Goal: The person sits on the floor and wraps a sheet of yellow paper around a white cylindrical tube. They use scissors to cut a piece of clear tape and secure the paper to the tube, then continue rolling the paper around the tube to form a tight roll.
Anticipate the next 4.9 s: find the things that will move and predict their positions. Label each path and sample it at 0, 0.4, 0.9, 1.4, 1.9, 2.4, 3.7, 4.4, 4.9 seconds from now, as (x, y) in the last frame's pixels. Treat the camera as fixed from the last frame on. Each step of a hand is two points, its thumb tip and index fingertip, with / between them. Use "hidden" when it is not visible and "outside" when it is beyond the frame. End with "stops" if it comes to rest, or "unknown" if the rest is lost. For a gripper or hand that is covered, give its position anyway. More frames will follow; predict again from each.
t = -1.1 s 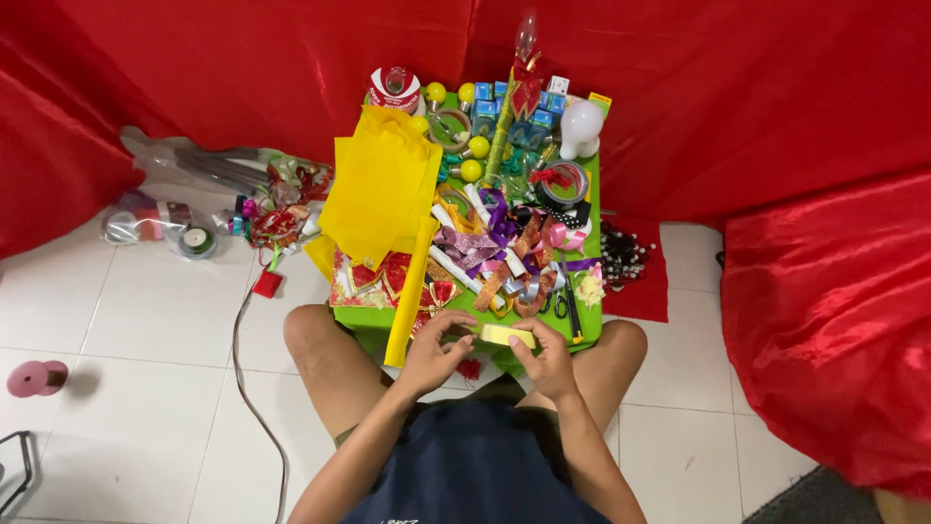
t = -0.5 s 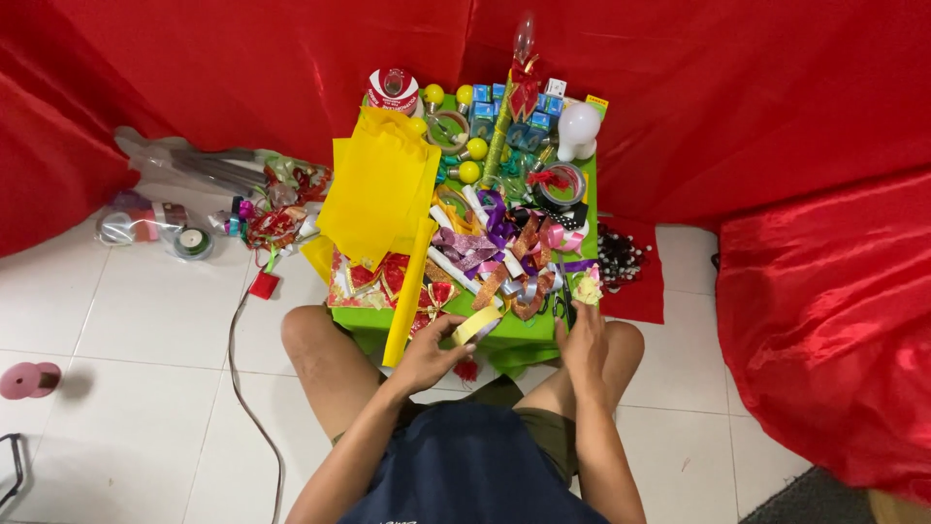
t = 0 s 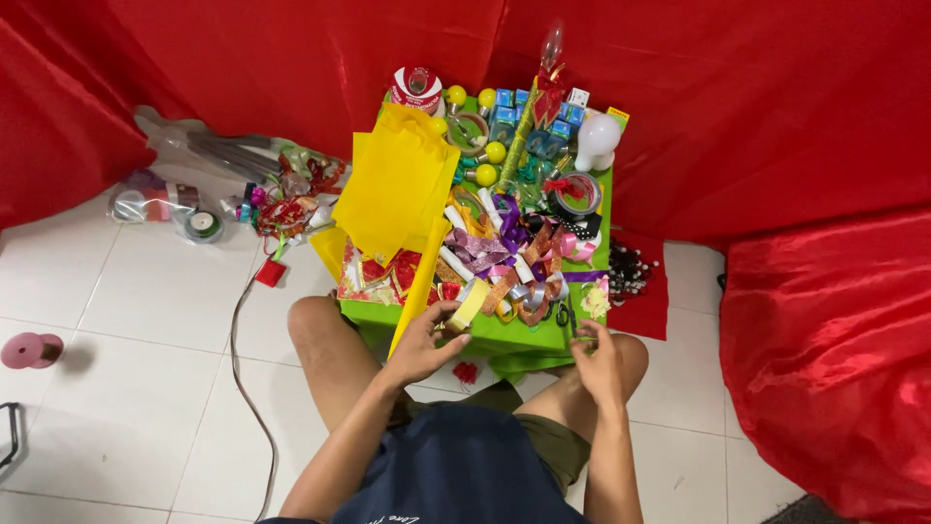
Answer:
yellow tape roll: (468, 306) (467, 297) (473, 302) (477, 302) (477, 302) (475, 301) (460, 302) (505, 346) (595, 291)
black utility knife: (572, 320) (522, 343) (504, 351) (507, 348) (509, 349) (505, 348) (576, 310) (586, 324) (586, 324)
left hand: (467, 341)/(465, 309) (443, 314)/(464, 305) (454, 318)/(470, 311) (465, 326)/(470, 311) (465, 326)/(470, 313) (466, 323)/(471, 311) (451, 323)/(454, 309) (478, 349)/(490, 327) (460, 328)/(464, 315)
right hand: (571, 345)/(579, 323) (543, 369)/(533, 345) (522, 364)/(509, 346) (524, 360)/(509, 342) (522, 364)/(510, 344) (514, 360)/(504, 340) (579, 333)/(578, 310) (521, 352)/(513, 329) (581, 315)/(589, 302)

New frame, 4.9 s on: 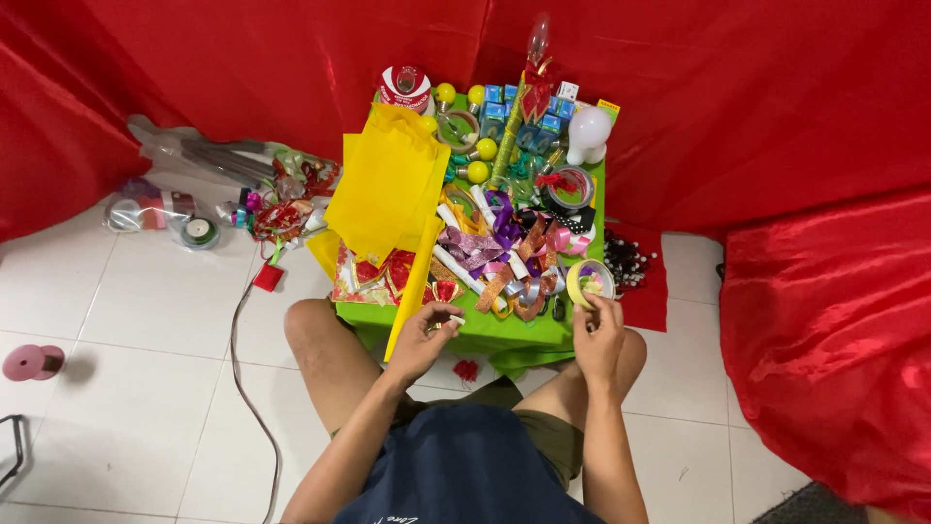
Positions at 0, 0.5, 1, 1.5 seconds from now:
yellow tape roll: (589, 284) (561, 291) stops
small piece of tape: (455, 320) (462, 325) (475, 333) (480, 332)
left hand: (456, 325)/(459, 311) (462, 326)/(462, 322) (476, 334)/(468, 342) (478, 335)/(472, 341)
right hand: (577, 308)/(585, 295) (554, 314)/(557, 306) (511, 333)/(510, 323) (488, 334)/(485, 332)

